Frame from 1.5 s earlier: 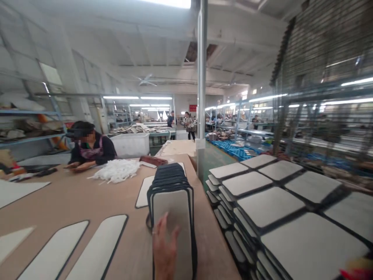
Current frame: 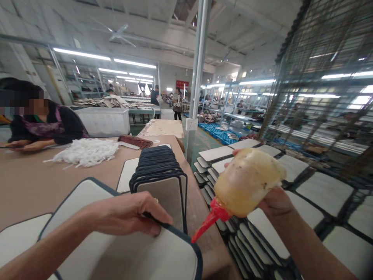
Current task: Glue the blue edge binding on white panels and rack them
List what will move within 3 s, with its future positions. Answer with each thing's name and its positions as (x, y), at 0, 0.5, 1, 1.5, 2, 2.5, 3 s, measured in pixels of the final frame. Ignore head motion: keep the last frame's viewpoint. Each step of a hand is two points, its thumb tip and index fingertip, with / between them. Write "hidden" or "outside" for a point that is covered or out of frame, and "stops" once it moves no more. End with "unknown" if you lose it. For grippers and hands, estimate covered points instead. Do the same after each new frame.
white panel with blue edge binding: hidden (97, 252) (74, 254) (69, 251) (69, 248) (72, 251) (70, 251)
glue bottle with red nozzle: (245, 185) (212, 185) (206, 186) (214, 189) (215, 195) (210, 199) (208, 203)
right hand: (258, 186)/(239, 154) (223, 178)/(208, 153) (215, 180)/(206, 155) (213, 188)/(216, 159) (210, 198)/(216, 169) (204, 203)/(212, 170) (207, 206)/(213, 173)

